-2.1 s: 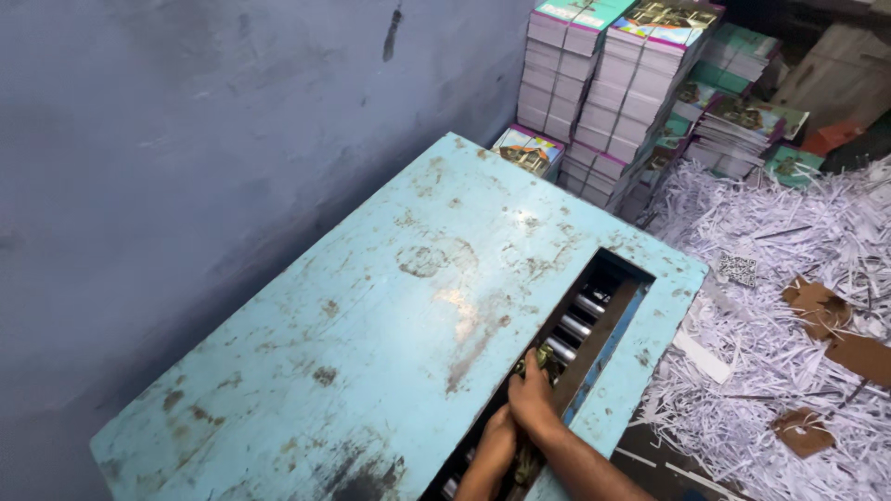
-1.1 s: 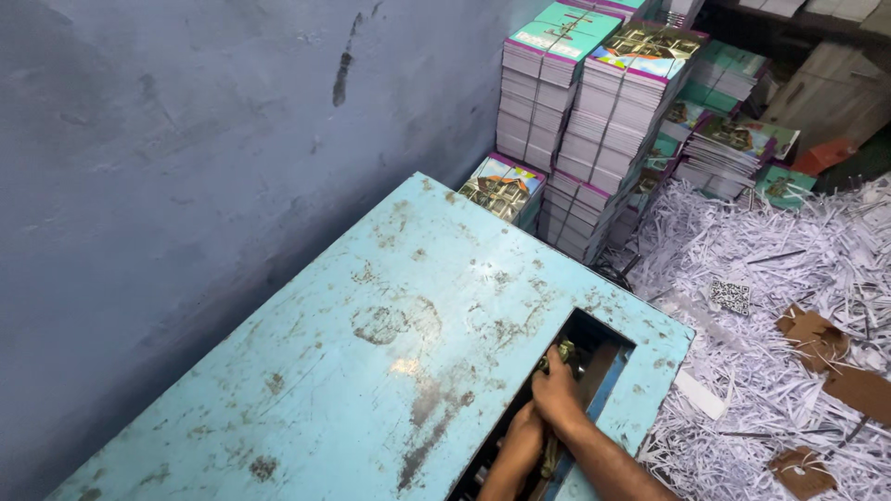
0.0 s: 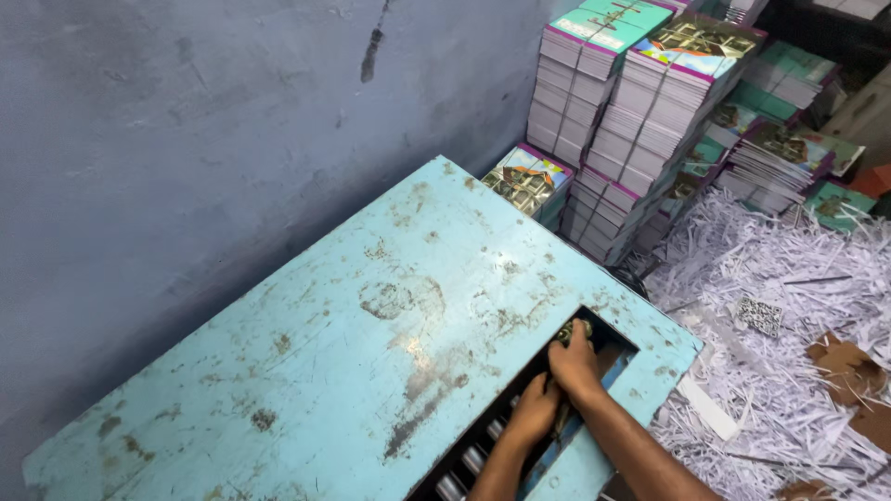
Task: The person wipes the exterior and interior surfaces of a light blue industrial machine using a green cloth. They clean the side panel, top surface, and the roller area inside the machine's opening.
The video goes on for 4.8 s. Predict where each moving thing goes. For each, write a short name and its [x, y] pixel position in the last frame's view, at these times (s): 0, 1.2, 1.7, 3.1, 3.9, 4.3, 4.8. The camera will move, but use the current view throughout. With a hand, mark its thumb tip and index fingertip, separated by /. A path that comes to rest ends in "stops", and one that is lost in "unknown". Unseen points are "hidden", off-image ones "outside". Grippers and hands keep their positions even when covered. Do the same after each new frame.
green cloth: [574, 331] [529, 417] [505, 452] outside outside outside outside
left hand: [558, 378]/[559, 374] [487, 485]/[487, 472] outside outside outside outside outside
right hand: [556, 341]/[578, 317] [495, 425]/[519, 395] [466, 463]/[488, 432] outside outside outside outside

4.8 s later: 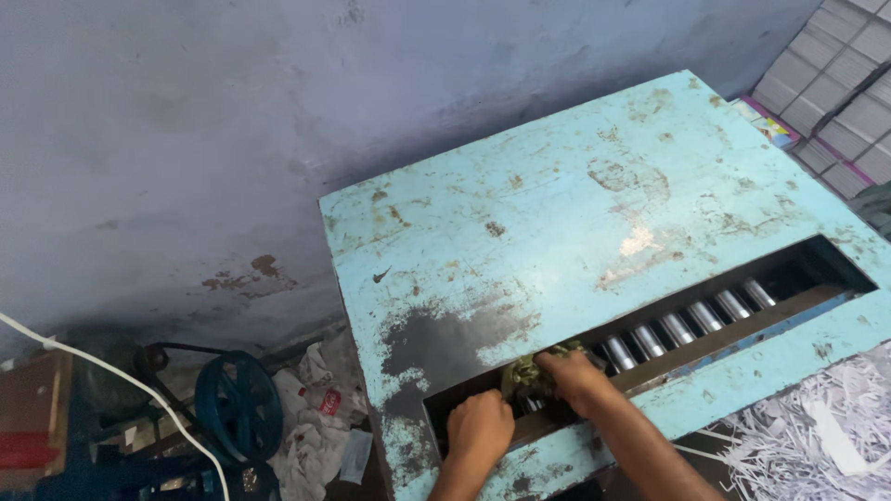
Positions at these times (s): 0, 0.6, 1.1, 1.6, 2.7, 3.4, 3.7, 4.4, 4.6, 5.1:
green cloth: [535, 376] [468, 401] [455, 422] [444, 432] [476, 428] [518, 411] [534, 406] [555, 404] [584, 394] [654, 361]
left hand: [504, 398]/[500, 404] [427, 417]/[445, 414] [414, 419]/[432, 416] [415, 419]/[432, 416] [458, 424]/[460, 417] [517, 421]/[508, 402] [537, 419]/[526, 406] [554, 413]/[543, 407] [586, 403]/[573, 395] [660, 377]/[640, 372]
right hand: [540, 357]/[542, 367] [468, 387]/[465, 397] [440, 417]/[437, 418] [447, 460]/[442, 429] [483, 453]/[475, 431] [536, 432]/[526, 416] [557, 425]/[541, 411] [581, 410]/[558, 405] [613, 394]/[587, 393] [684, 371]/[652, 361]

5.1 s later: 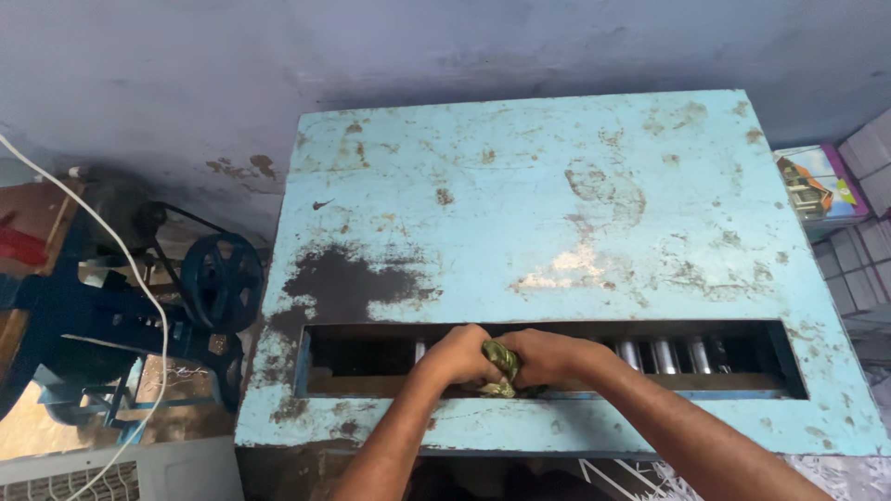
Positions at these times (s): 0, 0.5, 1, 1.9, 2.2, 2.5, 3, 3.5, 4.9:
green cloth: [500, 366] [556, 362] [609, 357] [711, 360] [736, 361] [740, 360] [727, 368] [712, 345] [680, 359]
left hand: [498, 382]/[487, 371] [557, 376]/[544, 359] [610, 373]/[597, 358] [706, 371]/[689, 346] [730, 373]/[711, 342] [747, 379]/[723, 355] [670, 385]/[648, 364] [630, 373]/[597, 373] [617, 374]/[589, 375]
right hand: [517, 385]/[497, 365] [580, 380]/[547, 361] [629, 376]/[598, 359] [729, 371]/[686, 342] [749, 370]/[707, 340] [752, 380]/[722, 348] [763, 369]/[756, 365] [726, 347]/[743, 341] [696, 355]/[709, 363]

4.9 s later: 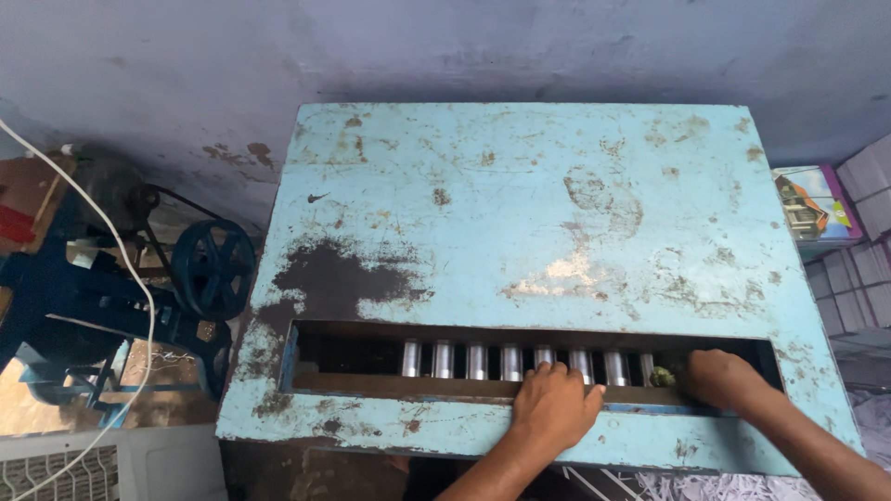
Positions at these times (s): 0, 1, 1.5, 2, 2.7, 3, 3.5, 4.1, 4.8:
green cloth: [667, 376] [656, 374] [624, 375] [589, 374] [531, 374] [507, 374] [485, 364] [519, 365] [493, 365]
left hand: [601, 391]/[573, 389] [565, 390]/[545, 395] [519, 389]/[501, 384] [407, 365]/[407, 369] [379, 363]/[388, 360] [375, 362]/[381, 362] [369, 360]/[377, 362] stops
right hand: [683, 374]/[695, 382] [663, 368]/[678, 377] [627, 366]/[655, 379] [589, 360]/[619, 373] [533, 363]/[562, 378] [501, 362]/[529, 381] [478, 358]/[505, 374] [452, 360]/[477, 372] [420, 359]/[449, 368]

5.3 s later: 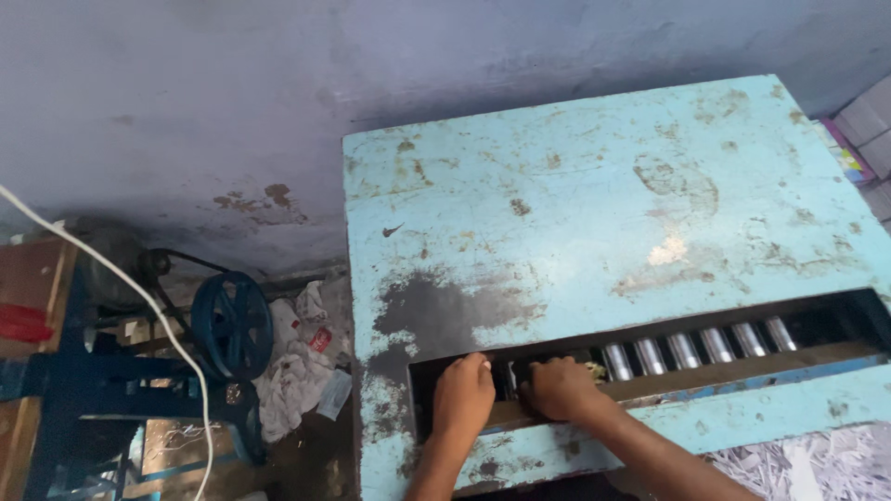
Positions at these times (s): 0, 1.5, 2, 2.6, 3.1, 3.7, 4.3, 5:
green cloth: [593, 372] hidden [611, 364] [778, 331] outside outside outside outside
left hand: [485, 363]/[486, 362] [520, 357]/[513, 357] [614, 371]/[598, 355] [751, 390]/[726, 353] outside/[869, 351] outside outside outside
right hand: [523, 384]/[538, 376] [499, 407]/[491, 388] [612, 384]/[597, 361] [786, 354]/[788, 318] outside outside outside outside

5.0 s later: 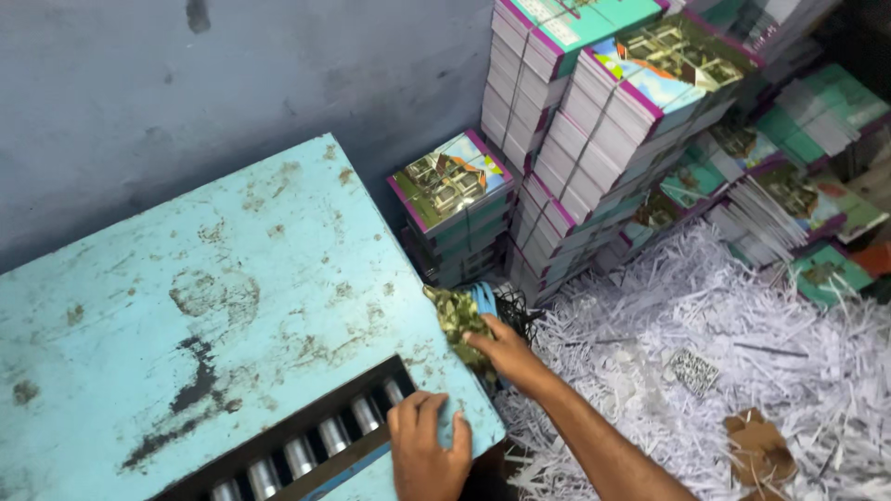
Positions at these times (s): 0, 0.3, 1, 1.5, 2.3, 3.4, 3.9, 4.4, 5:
green cloth: [462, 324] [489, 356] [511, 403] [511, 387] [474, 340] [442, 235] [412, 206] [392, 175] [374, 155]
left hand: [458, 415]/[443, 397] [464, 414]/[447, 394] [483, 417]/[463, 402] [497, 397]/[468, 383] [447, 288]/[430, 273] [421, 227]/[402, 212] [415, 230]/[396, 214] [408, 228]/[390, 214] [400, 228]/[383, 216]
right hand: [467, 336]/[468, 319] [498, 374]/[497, 340] [521, 426]/[527, 402] [517, 403]/[505, 388] [477, 351]/[470, 341] [421, 251]/[419, 239] [406, 226]/[400, 210] [386, 192]/[385, 184] [362, 163]/[367, 157]

